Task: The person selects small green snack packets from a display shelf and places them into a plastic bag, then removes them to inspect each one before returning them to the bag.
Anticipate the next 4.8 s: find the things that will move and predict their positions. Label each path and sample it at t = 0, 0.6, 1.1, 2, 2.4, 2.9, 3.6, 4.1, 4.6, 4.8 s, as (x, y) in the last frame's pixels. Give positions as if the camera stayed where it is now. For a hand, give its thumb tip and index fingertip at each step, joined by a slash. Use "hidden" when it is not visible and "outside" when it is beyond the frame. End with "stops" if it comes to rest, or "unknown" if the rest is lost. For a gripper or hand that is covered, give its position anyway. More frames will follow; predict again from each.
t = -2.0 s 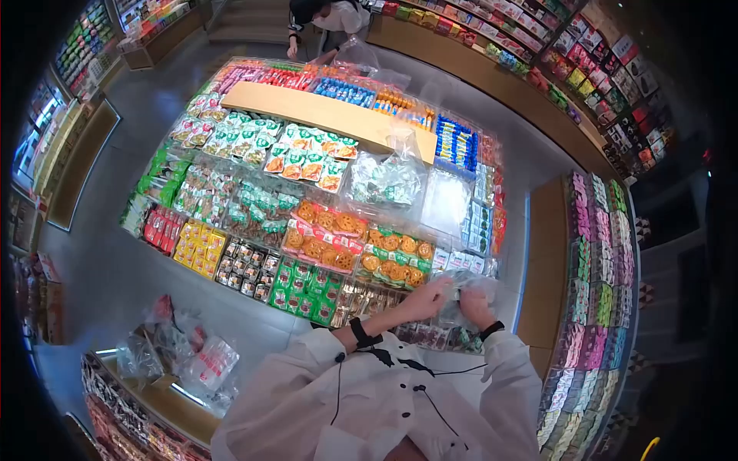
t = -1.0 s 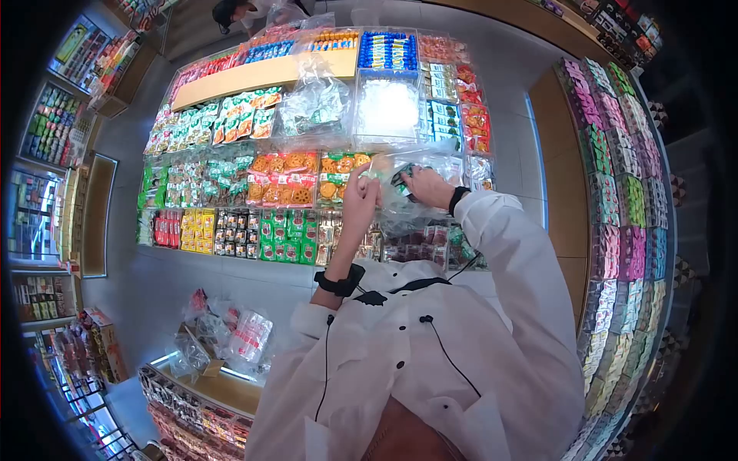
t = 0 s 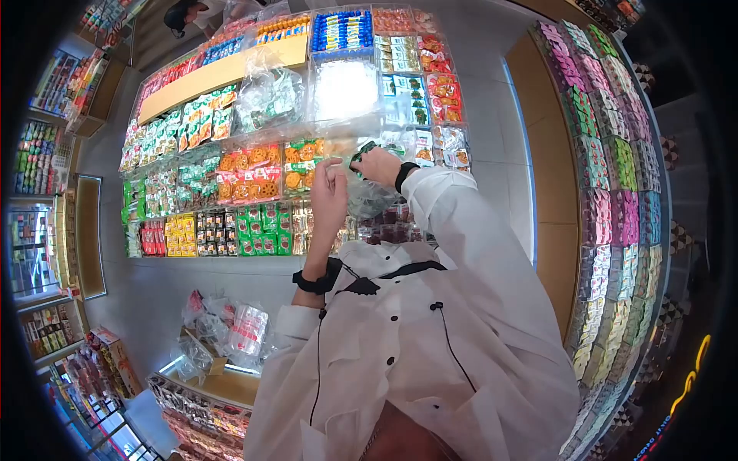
clear plastic bag of green snack packets: (368, 184) (339, 158) (330, 168) (342, 158) (332, 154) (332, 153) (338, 120) stops
green and white snack packet: hidden hidden hidden hidden hidden hidden hidden hidden (343, 107) (333, 94)
green and white snack packet: hidden hidden hidden hidden hidden hidden hidden hidden (363, 126) (352, 114)
green and white snack packet: hidden hidden hidden hidden hidden hidden hidden hidden (388, 148) (382, 134)
left hand: (340, 171)/(339, 161) (334, 180)/(336, 168) (333, 187)/(333, 173) (334, 175)/(335, 163) (331, 172)/(332, 161) (330, 168)/(334, 158) (315, 146)/(309, 121) (354, 112)/(354, 94) (349, 124)/(352, 105) (347, 111)/(346, 98)
right hand: (365, 171)/(361, 166) (376, 173)/(371, 165) (373, 179)/(377, 172) (377, 172)/(371, 167) (380, 169)/(367, 164) (401, 155)/(369, 150) (412, 129)/(410, 110) (422, 109)/(414, 105) (365, 113)/(364, 119) (367, 89)/(366, 101)

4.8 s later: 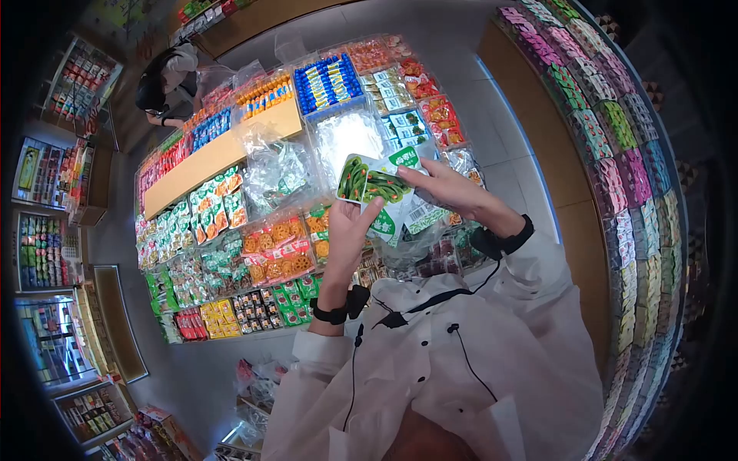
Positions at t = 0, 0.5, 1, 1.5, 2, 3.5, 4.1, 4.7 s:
green and white snack packet: (361, 182) (337, 190) (328, 185) (314, 169) (312, 160) (345, 159) (339, 181) (330, 189)
green and white snack packet: (386, 199) (370, 196) (362, 184) (366, 176) (459, 165) (482, 190) (476, 198) (478, 216)
green and white snack packet: (421, 214) (402, 221) (401, 195) (399, 173) (476, 185) (484, 215) (486, 227) (486, 247)
left hand: (381, 200)/(373, 181) (358, 197)/(351, 182) (367, 201)/(356, 180) (312, 169)/(324, 177) (304, 157)/(301, 152) (341, 165)/(343, 160) (356, 176)/(347, 176) (336, 178)/(347, 172)
right hand: (397, 173)/(394, 179) (382, 208)/(386, 163) (381, 191)/(391, 150) (381, 191)/(384, 164) (465, 179)/(468, 167) (484, 197)/(486, 191) (481, 208)/(481, 199) (481, 227)/(485, 219)

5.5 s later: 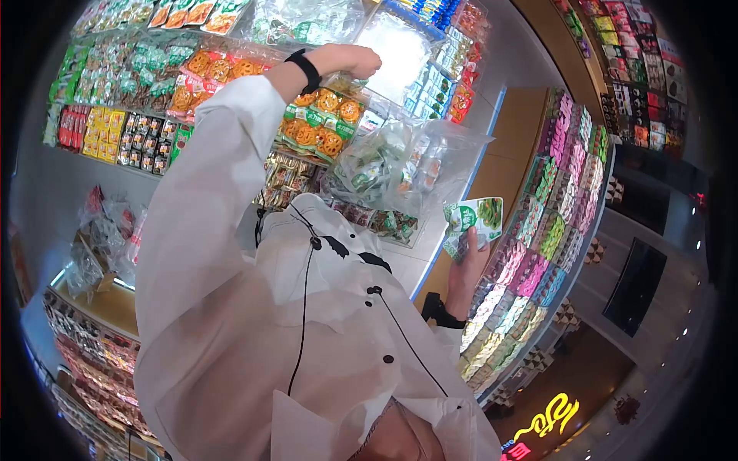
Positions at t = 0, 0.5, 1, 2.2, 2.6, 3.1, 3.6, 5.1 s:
green and white snack packet: (475, 217) (475, 154) (483, 127) (403, 74) (389, 85) (373, 85) (373, 89) hidden
green and white snack packet: (457, 242) (493, 179) (491, 189) (493, 224) (487, 246) (480, 244) (479, 244) (461, 81)
left hand: (368, 71)/(369, 68) (483, 155)/(485, 131) (479, 138)/(488, 106) (399, 68)/(410, 56) (382, 85)/(392, 74) (367, 88)/(373, 78) (365, 86)/(372, 85) (471, 73)/(469, 63)
right hand: (472, 230)/(476, 220) (477, 177)/(486, 155) (494, 178)/(491, 159) (494, 214)/(494, 211) (490, 237)/(490, 235) (483, 233)/(483, 231) (482, 233)/(483, 231) (477, 204)/(493, 190)

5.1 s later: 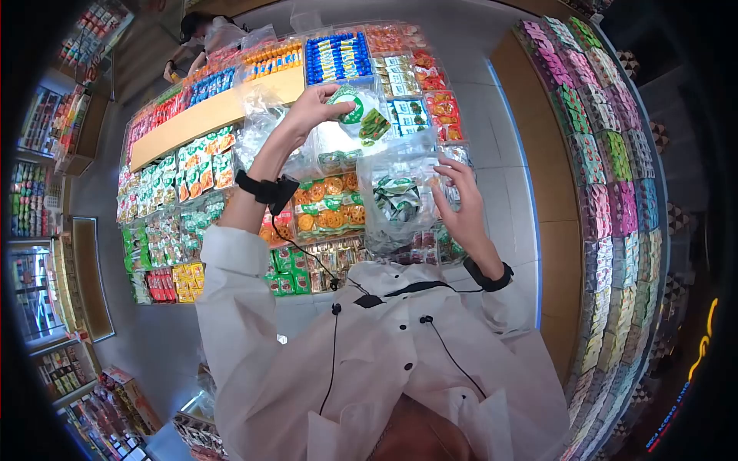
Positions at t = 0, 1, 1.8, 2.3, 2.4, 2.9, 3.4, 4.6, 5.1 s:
green and white snack packet: (359, 115) (370, 152) (371, 158) (372, 157) (371, 156) (371, 158) hidden hidden hidden
green and white snack packet: hidden hidden hidden hidden hidden hidden (423, 142) (377, 138) (381, 145)
left hand: (354, 106)/(355, 98) (376, 148)/(375, 143) (374, 158)/(374, 153) (377, 159)/(372, 157) (376, 153)/(371, 152) (377, 156)/(372, 154) (374, 123)/(378, 134) (373, 140)/(371, 127) (377, 146)/(379, 138)
right hand: (436, 190)/(439, 169) (470, 224)/(471, 212) (463, 227)/(462, 217) (457, 197)/(454, 188) (436, 185)/(432, 176) (404, 190)/(407, 188) (446, 157)/(440, 150) (464, 209)/(465, 189) (458, 207)/(456, 191)

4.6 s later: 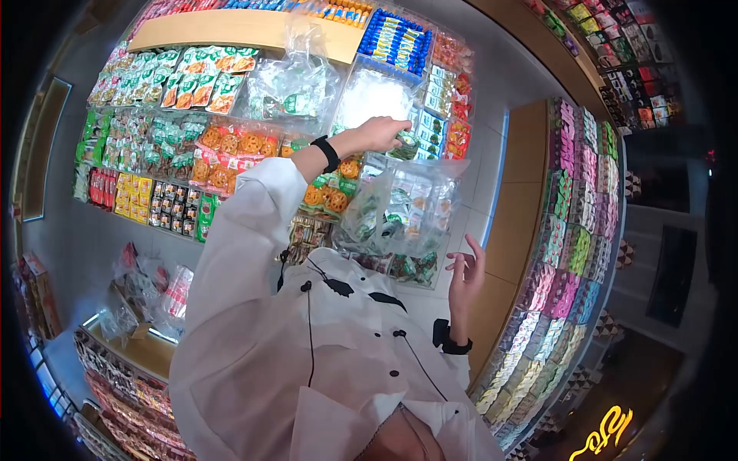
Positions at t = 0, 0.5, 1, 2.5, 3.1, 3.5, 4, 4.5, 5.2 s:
green and white snack packet: (404, 144) (402, 151) (398, 151) (370, 141) hidden hidden hidden hidden hidden
green and white snack packet: hidden hidden hidden hidden hidden (429, 221) (473, 305) (487, 343) (501, 326)
green and white snack packet: hidden hidden hidden hidden hidden hidden (460, 296) (477, 345) (482, 335)
left hand: (400, 145)/(404, 131) (398, 151)/(403, 144) (397, 140)/(397, 143) (373, 123)/(367, 124) (306, 219)/(312, 215) (322, 243)/(327, 231) (431, 321)/(435, 306) (480, 347)/(486, 333) (488, 335)/(482, 322)
right hand: (459, 256)/(468, 239) (454, 252)/(459, 236) (451, 254)/(454, 239) (470, 227)/(472, 217) (389, 213)/(390, 202) (442, 231)/(440, 208) (477, 310)/(473, 291) (483, 347)/(486, 333) (499, 331)/(500, 320)

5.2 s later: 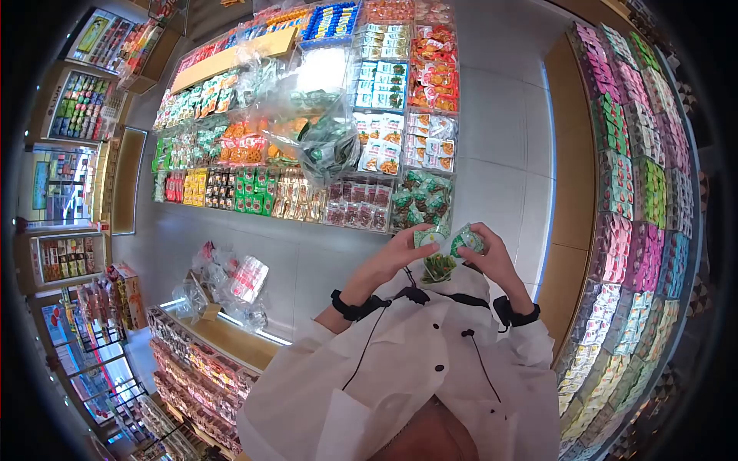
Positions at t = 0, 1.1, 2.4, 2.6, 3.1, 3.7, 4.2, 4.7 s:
green and white snack packet: (466, 242) (529, 128) (318, 79) (317, 85) (321, 73) (326, 76) (329, 82) (330, 90)
green and white snack packet: (432, 254) (504, 182) (428, 86) (433, 80) (434, 98) (434, 102) (430, 97) (406, 73)
left hand: (436, 250)/(437, 238) (492, 170)/(484, 168) (423, 108)/(408, 100) (430, 99)/(413, 93) (426, 118)/(413, 111) (423, 118)/(415, 112) (412, 112)/(409, 106) (382, 80)/(389, 81)
right hand: (459, 249)/(464, 234) (540, 116)/(527, 113) (319, 73)/(308, 76) (316, 78)/(304, 81) (317, 66)/(305, 70) (324, 72)/(314, 78) (329, 81)/(319, 88) (338, 87)/(330, 94)

